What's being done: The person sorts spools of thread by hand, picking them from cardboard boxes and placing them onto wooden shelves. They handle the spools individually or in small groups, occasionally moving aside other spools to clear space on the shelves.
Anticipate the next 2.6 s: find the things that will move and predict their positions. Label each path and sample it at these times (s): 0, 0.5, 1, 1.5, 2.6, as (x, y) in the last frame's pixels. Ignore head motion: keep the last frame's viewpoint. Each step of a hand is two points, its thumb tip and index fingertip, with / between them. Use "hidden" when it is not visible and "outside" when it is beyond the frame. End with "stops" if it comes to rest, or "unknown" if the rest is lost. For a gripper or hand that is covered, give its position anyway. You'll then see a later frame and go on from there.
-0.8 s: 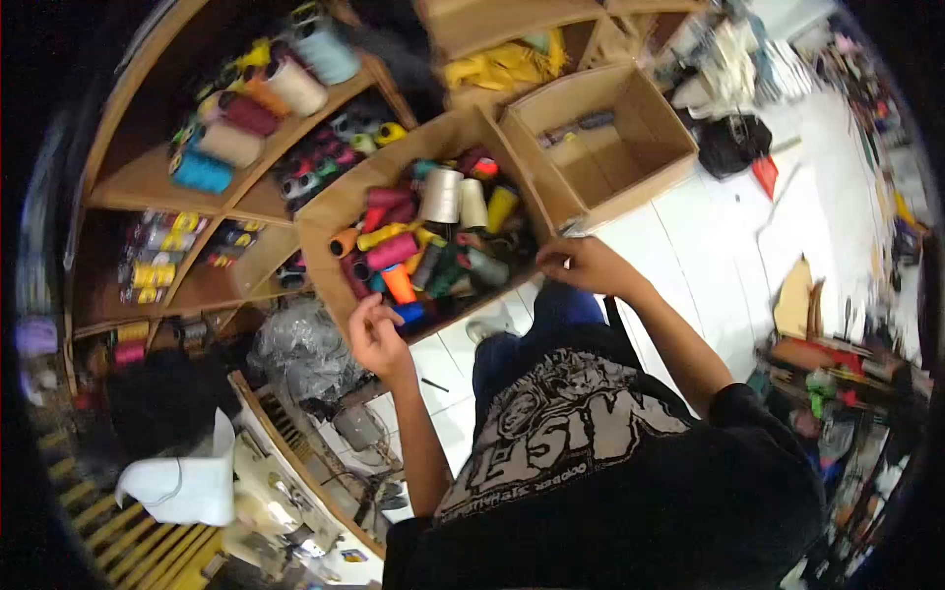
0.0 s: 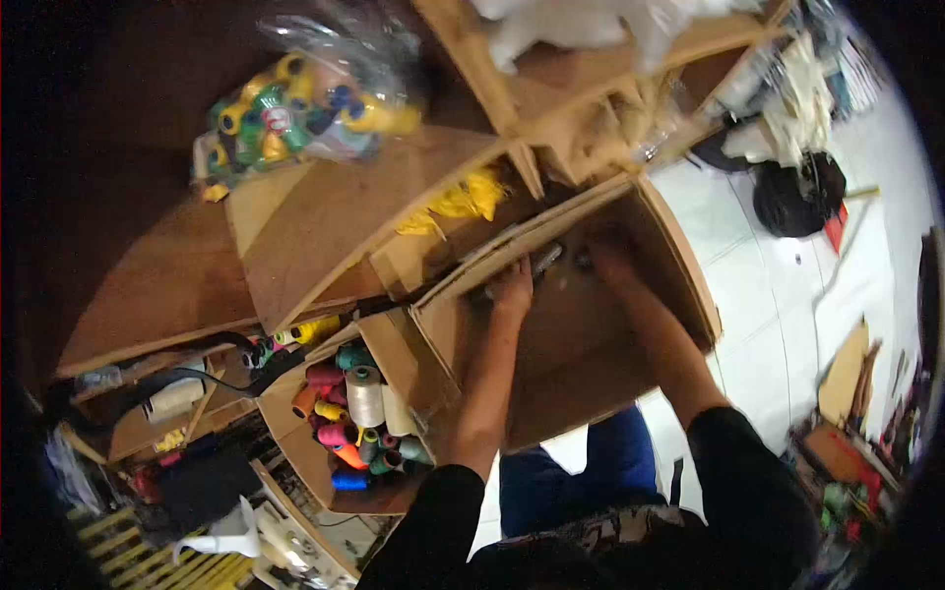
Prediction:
brown thread spool with yellow star label: (546, 261) (559, 269) (382, 419) (267, 545) (260, 505)
grey thread spool: (502, 285) (541, 287) (431, 520) outside (280, 540)
dark grey plastic-wrapped thread spool: (586, 258) (588, 301) (507, 447) (300, 569) (246, 414)
left hand: (524, 283)/(520, 254) (551, 307)/(528, 276) (422, 478)/(428, 460) (300, 569)/(296, 552) (268, 519)/(269, 512)
right hand: (589, 245)/(591, 222) (569, 299)/(581, 268) (516, 428)/(509, 376) (280, 583)/(273, 555) (248, 420)/(234, 404)

